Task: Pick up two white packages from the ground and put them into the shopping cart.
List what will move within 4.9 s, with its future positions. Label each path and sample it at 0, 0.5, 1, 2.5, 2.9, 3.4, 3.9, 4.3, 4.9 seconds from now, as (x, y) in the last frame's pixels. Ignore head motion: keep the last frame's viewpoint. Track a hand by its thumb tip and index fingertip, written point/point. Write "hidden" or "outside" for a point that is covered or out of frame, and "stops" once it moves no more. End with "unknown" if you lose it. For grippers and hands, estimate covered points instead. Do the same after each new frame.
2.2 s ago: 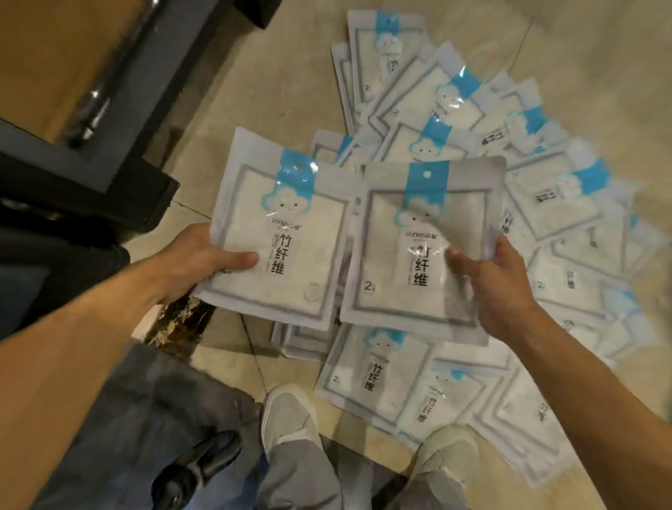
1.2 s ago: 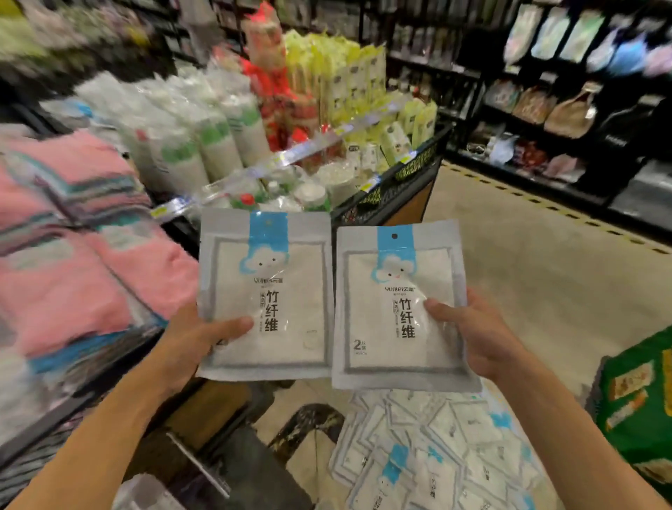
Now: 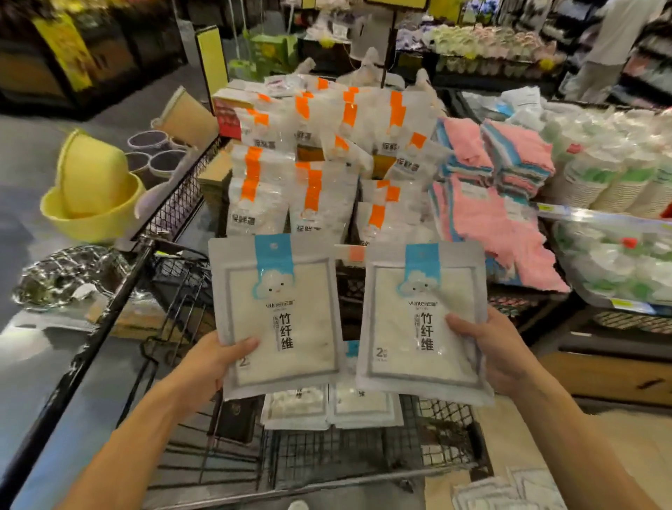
white package with blue label: (279, 315) (281, 369) (301, 392) (293, 391) stops
white package with blue label: (424, 321) (393, 373) (374, 395) (357, 390) stops
left hand: (259, 340)/(263, 329) (267, 372)/(268, 367) (293, 390)/(285, 393) (320, 284)/(301, 264) (397, 258)/(387, 229) (646, 417)/(639, 363) outside outside outside
right hand: (446, 319)/(444, 305) (395, 350)/(396, 340) (372, 372)/(375, 370) (397, 288)/(412, 267) (498, 287)/(534, 265) outside unknown

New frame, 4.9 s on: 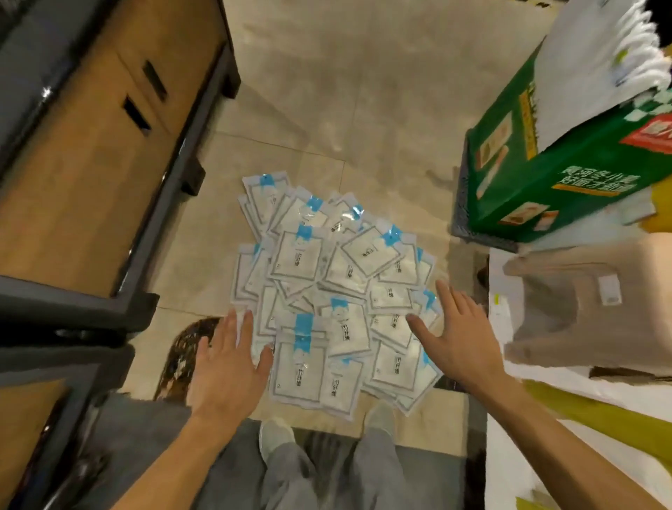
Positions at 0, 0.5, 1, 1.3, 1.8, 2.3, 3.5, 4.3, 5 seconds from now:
white package with blue label: (299, 370) (299, 370) (294, 363) (290, 354) (282, 345) (155, 290) hidden hidden outside
white package with blue label: (344, 326) (344, 326) (345, 325) (352, 329) (366, 329) (346, 250) hidden hidden outside
left hand: (266, 342)/(244, 307) (287, 355)/(269, 337) (287, 354)/(268, 345) (282, 348)/(275, 344) (270, 341)/(264, 329) (97, 285)/(94, 257) unknown
right hand: (409, 312)/(440, 278) (355, 326)/(374, 306) (342, 322)/(369, 310) (354, 329)/(364, 322) (377, 321)/(376, 311) (374, 225)/(368, 205) unknown

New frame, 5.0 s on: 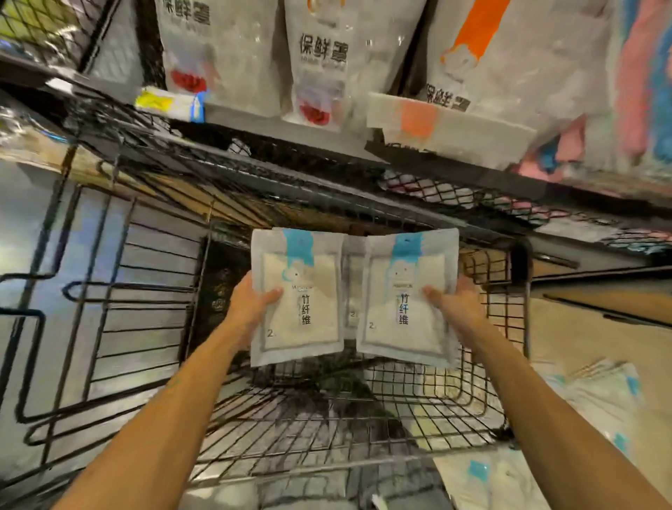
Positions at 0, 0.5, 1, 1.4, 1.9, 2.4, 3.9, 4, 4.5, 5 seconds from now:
white package with blue label: (406, 298) (387, 296) (385, 295) (372, 296) stops
left hand: (283, 292)/(277, 275) (289, 276)/(271, 262) (274, 279)/(269, 262) (295, 255)/(280, 230) (299, 255)/(274, 188) outside/(561, 419) outside outside (496, 436)/(508, 420) (467, 416)/(482, 394)
right hand: (425, 291)/(433, 280) (400, 287)/(414, 281) (396, 286)/(427, 276) (408, 270)/(438, 241) (489, 288)/(543, 237) outside outside outside outside (457, 463)/(468, 501)

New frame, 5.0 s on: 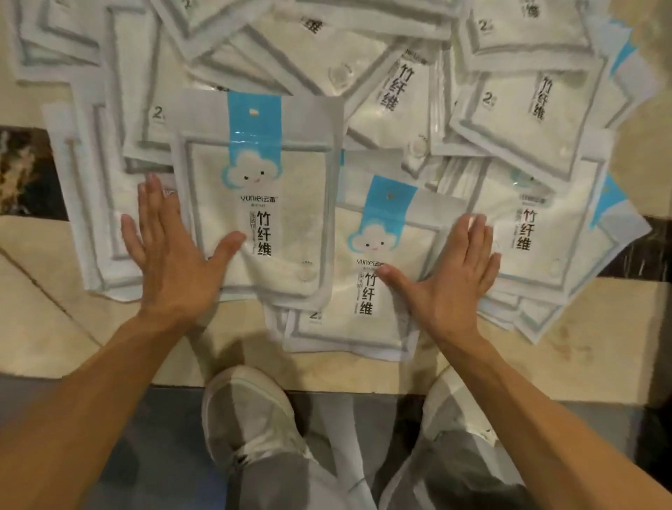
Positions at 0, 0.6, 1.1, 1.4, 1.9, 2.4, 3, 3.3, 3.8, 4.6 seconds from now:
white package with blue label: (258, 202) (218, 230) hidden hidden hidden hidden hidden hidden hidden hidden
white package with blue label: (372, 269) (464, 238) hidden hidden hidden hidden hidden hidden hidden hidden
left hand: (242, 230)/(163, 183) (197, 263)/(176, 225) unknown
right hand: (377, 264)/(469, 218) (484, 230)/(496, 199) unknown

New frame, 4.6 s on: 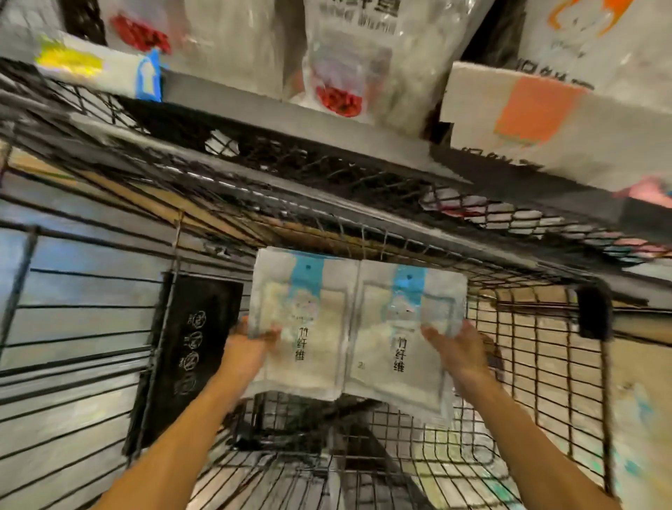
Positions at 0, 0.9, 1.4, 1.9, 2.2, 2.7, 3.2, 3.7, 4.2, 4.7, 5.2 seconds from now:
white package with blue label: (301, 328) (296, 353) stops
left hand: (277, 331)/(271, 327) (279, 331)/(259, 299) (299, 347)/(252, 275) unknown
right hand: (422, 328)/(426, 321) (434, 324)/(466, 292) (573, 350)/(622, 265) unknown

